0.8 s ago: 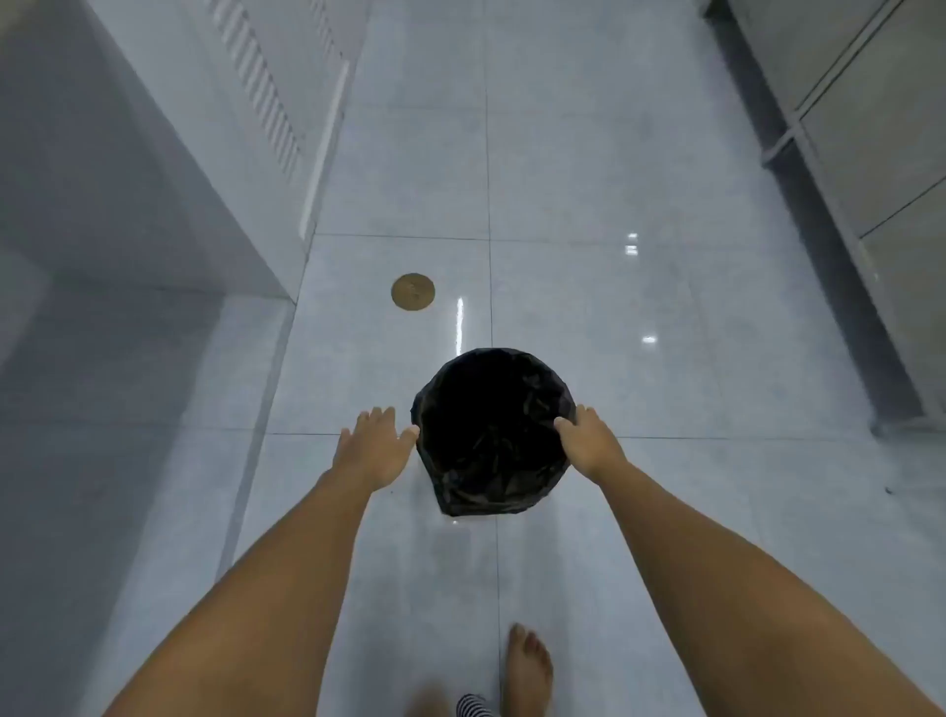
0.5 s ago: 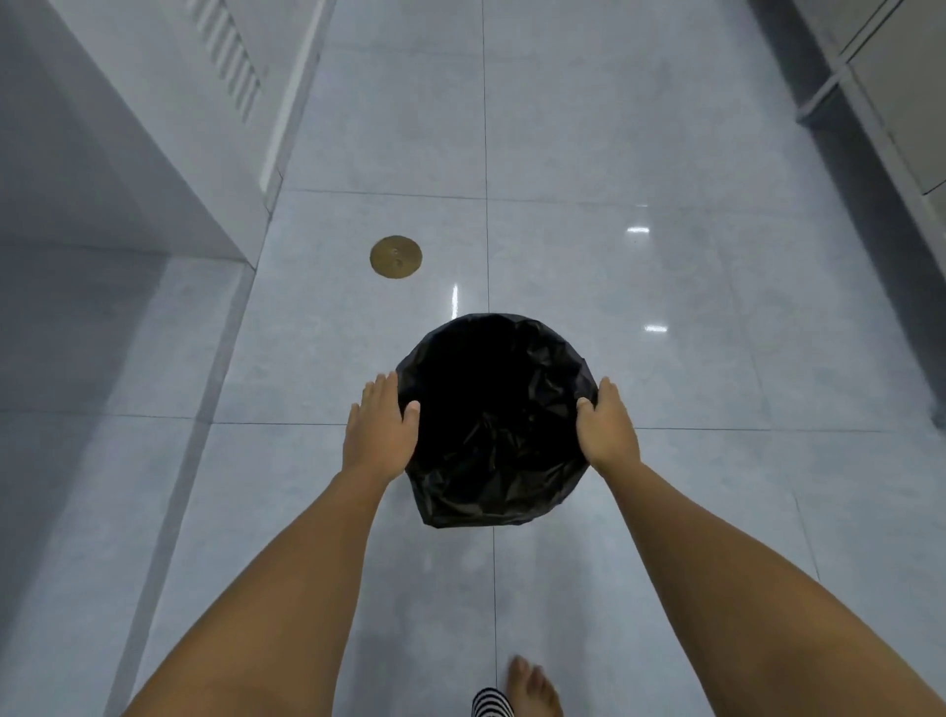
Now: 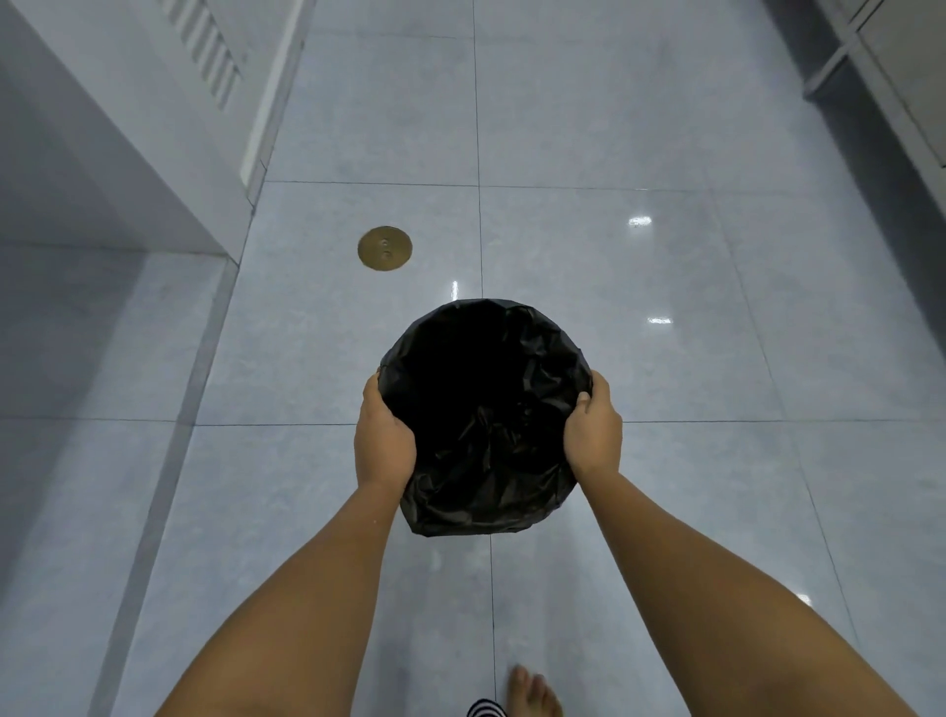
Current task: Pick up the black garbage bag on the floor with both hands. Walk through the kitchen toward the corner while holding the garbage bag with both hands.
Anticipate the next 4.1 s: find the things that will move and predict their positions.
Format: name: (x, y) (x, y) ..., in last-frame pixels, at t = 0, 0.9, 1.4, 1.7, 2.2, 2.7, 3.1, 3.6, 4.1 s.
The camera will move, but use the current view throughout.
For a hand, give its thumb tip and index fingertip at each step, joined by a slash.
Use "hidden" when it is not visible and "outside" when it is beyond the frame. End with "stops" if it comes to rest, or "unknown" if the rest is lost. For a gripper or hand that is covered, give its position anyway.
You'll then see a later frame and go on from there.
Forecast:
bin lined with black garbage bag: (485, 415) outside outside outside outside outside outside outside outside
left hand: (385, 411)/(381, 371) outside unknown
right hand: (590, 396)/(583, 374) outside unknown

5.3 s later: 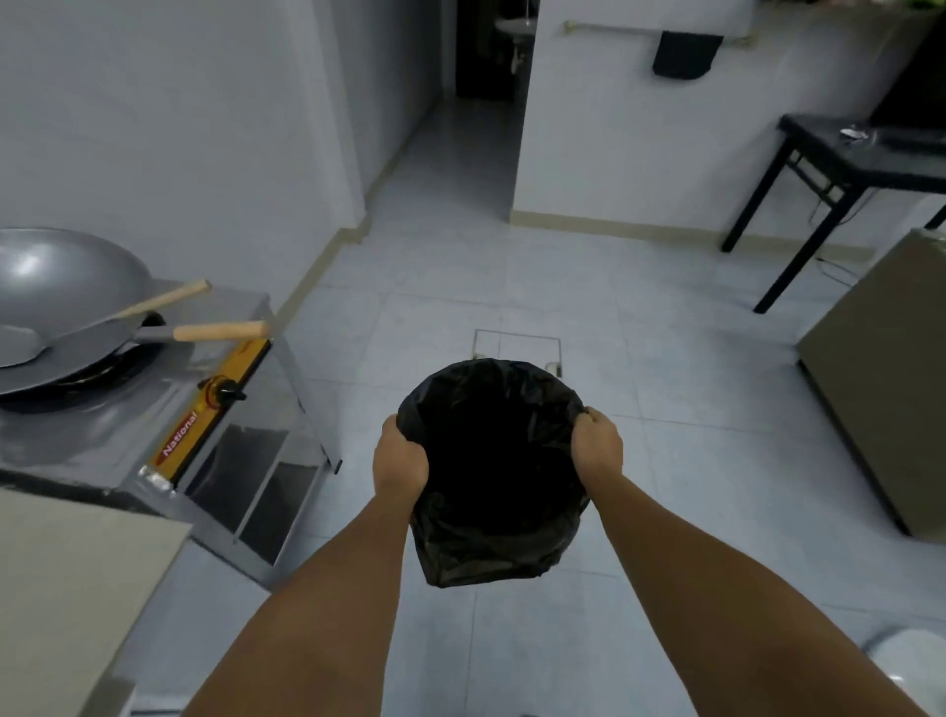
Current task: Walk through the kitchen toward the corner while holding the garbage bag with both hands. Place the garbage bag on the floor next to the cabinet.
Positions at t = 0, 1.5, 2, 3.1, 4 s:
bin lined with black garbage bag: (492, 467) (320, 279) (313, 348) (318, 362) (278, 355)
left hand: (401, 439)/(400, 419) (289, 301)/(272, 303) (295, 373)/(280, 377) (313, 378)/(299, 392) (267, 372)/(254, 383)
right hand: (587, 424)/(576, 418) (325, 242)/(318, 251) (314, 317)/(305, 323) (333, 348)/(329, 335) (290, 337)/(286, 325)

